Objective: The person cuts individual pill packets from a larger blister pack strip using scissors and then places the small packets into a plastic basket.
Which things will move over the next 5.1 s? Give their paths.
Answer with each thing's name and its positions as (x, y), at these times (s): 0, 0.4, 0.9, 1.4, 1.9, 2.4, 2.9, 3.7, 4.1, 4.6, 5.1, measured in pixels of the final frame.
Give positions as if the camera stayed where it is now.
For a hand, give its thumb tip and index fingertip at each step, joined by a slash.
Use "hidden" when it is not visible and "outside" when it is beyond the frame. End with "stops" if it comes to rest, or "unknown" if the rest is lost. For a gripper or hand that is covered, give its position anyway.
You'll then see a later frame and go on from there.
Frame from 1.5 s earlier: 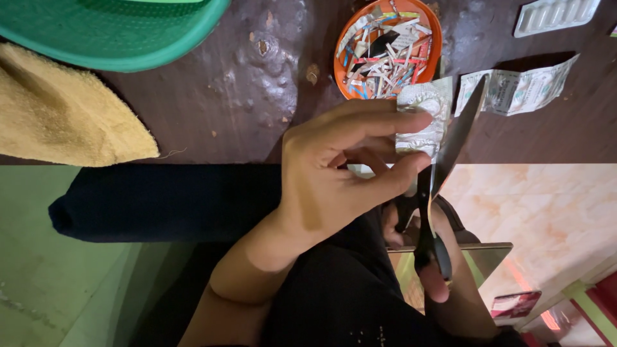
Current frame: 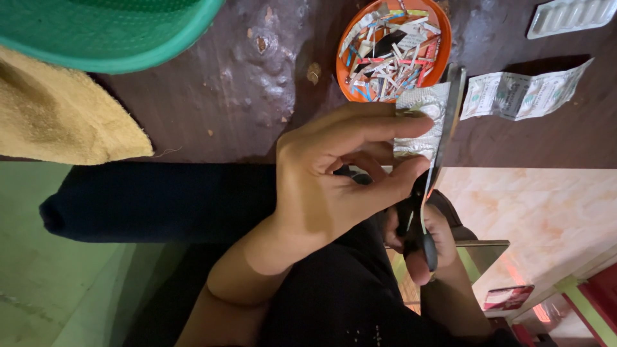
black-handled scissors: (427, 181) (421, 174) (434, 177) (428, 192) (429, 194) (427, 190) (424, 186) (424, 187) (423, 182) (420, 176) (552, 136)
small silver foil pill packet: (420, 121) (417, 115) (418, 113) (395, 128) (406, 131) (400, 147) (396, 146) (393, 150) (392, 147) (393, 139) (417, 169)
left hand: (420, 165)/(420, 121) (417, 159)/(415, 123) (413, 148)/(418, 108) (397, 138)/(409, 118) (402, 136)/(397, 118) (413, 156)/(398, 92) (416, 154)/(377, 56) (419, 150)/(362, 50) (415, 149)/(356, 43) (417, 142)/(359, 38) (429, 180)/(408, 54)
right hand: (427, 278)/(395, 235) (421, 263)/(392, 228) (459, 263)/(394, 210) (468, 272)/(397, 219) (468, 279)/(407, 212) (464, 283)/(399, 223) (457, 272)/(393, 217) (453, 285)/(390, 226) (429, 249)/(393, 229) (428, 227)/(394, 220) (491, 195)/(486, 152)

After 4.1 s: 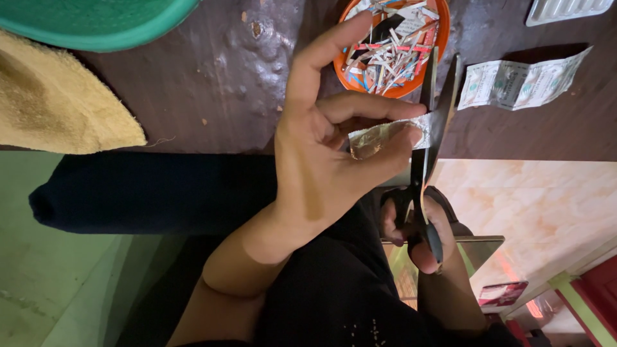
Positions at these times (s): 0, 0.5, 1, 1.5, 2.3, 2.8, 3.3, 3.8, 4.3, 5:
black-handled scissors: (420, 175) (418, 169) (552, 127) (592, 99) (446, 139) (417, 159) stops
small silver foil pill packet: (389, 136) (390, 128) (415, 159) (427, 123) (389, 90) (391, 97) (390, 97) (390, 94) (389, 97) (382, 104)
left hand: (413, 138)/(355, 27) (416, 131)/(358, 22) (426, 170)/(408, 40) (446, 150)/(449, 94) (404, 124)/(396, 99) (404, 126)/(389, 103) (407, 127)/(390, 103) (408, 123)/(389, 96) (410, 127)/(390, 95) (401, 133)/(383, 110)
right hand: (425, 242)/(389, 223) (424, 221)/(391, 214) (488, 187)/(484, 144) (465, 129)/(496, 109) (457, 220)/(392, 157) (428, 269)/(368, 181) (424, 261)/(363, 182) (413, 247)/(364, 181) (404, 231)/(369, 192) (406, 248)/(376, 211)

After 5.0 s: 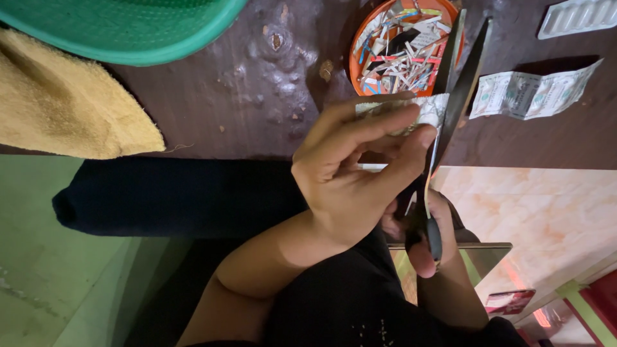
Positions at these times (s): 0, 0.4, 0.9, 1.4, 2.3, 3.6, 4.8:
black-handled scissors: (431, 166) (432, 166) (433, 167) (433, 183) (436, 188) (446, 189) (448, 187)
small silver foil pill packet: (405, 112) (405, 112) (410, 105) (415, 92) (440, 110) (454, 128) (455, 125)
left hand: (422, 140)/(407, 117) (422, 141)/(406, 117) (415, 127)/(405, 97) (421, 126)/(413, 105) (432, 138)/(434, 110) (443, 157)/(456, 119) (444, 151)/(462, 113)
right hand: (423, 250)/(390, 214) (425, 252)/(393, 215) (447, 261)/(397, 216) (463, 267)/(398, 210) (456, 238)/(409, 221) (501, 290)/(408, 230) (469, 292)/(413, 231)

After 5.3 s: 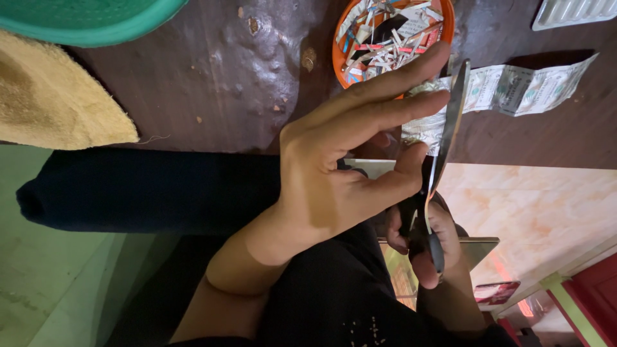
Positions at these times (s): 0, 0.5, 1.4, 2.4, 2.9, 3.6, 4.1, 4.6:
black-handled scissors: (429, 180) (427, 179) (435, 185) (430, 202) (428, 195) (473, 155) (577, 127) (553, 125)
small silver foil pill packet: (425, 120) (423, 119) (425, 100) (423, 129) (405, 134) (422, 91) (470, 132) (456, 100)
left hand: (416, 150)/(433, 103) (413, 151)/(428, 100) (407, 128)/(420, 112) (419, 156)/(417, 113) (398, 151)/(411, 115) (411, 129)/(437, 89) (476, 166)/(493, 89) (429, 129)/(434, 102)
right hand: (437, 286)/(395, 229) (430, 269)/(394, 229) (450, 239)/(402, 219) (482, 296)/(409, 209) (472, 285)/(402, 194) (495, 248)/(411, 199) (499, 185)/(463, 145) (547, 252)/(470, 146)

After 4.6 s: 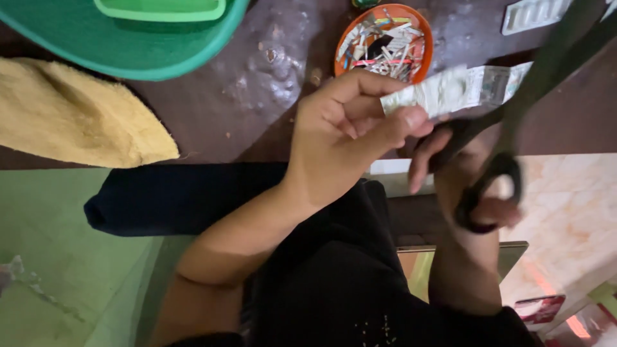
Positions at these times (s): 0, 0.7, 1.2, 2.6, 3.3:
black-handled scissors: (516, 111) (414, 176) (422, 171) (425, 177) (427, 179)
small silver foil pill packet: (426, 95) (411, 84) (408, 109) (406, 124) (406, 125)
left hand: (407, 120)/(410, 100) (382, 112)/(380, 86) (389, 133)/(388, 104) (390, 141)/(399, 114) (391, 140)/(393, 124)
right hand: (526, 219)/(453, 138) (435, 264)/(384, 208) (456, 275)/(385, 204) (428, 223)/(385, 211) (445, 275)/(391, 223)

